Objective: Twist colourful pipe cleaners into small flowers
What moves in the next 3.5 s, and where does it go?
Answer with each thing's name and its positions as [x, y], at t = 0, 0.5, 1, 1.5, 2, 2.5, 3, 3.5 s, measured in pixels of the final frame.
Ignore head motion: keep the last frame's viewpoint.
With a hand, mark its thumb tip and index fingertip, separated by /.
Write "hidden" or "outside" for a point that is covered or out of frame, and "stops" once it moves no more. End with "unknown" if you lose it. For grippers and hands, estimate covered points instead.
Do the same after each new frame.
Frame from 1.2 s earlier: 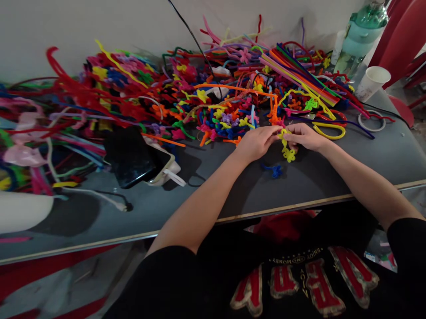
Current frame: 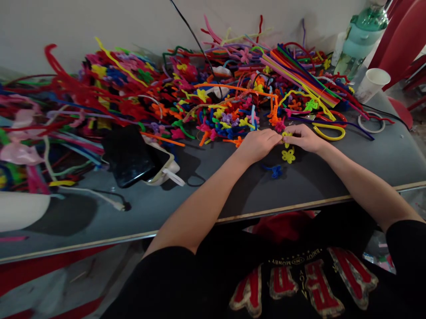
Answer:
yellow pipe cleaner flower: [286, 137] [287, 137] [283, 130] [283, 137] [284, 138] [283, 132] [283, 129] [284, 133]
left hand: [280, 140]/[280, 140] [280, 142]/[279, 144] [279, 135]/[276, 131] [280, 139]/[276, 134] [278, 136]/[275, 139] [278, 135]/[274, 139] [280, 136]/[276, 131] [281, 137]/[280, 134]
right hand: [280, 140]/[285, 144] [280, 142]/[286, 144] [282, 127]/[283, 131] [280, 133]/[282, 137] [279, 141]/[281, 142] [278, 135]/[279, 130] [278, 129]/[281, 128] [278, 136]/[278, 128]

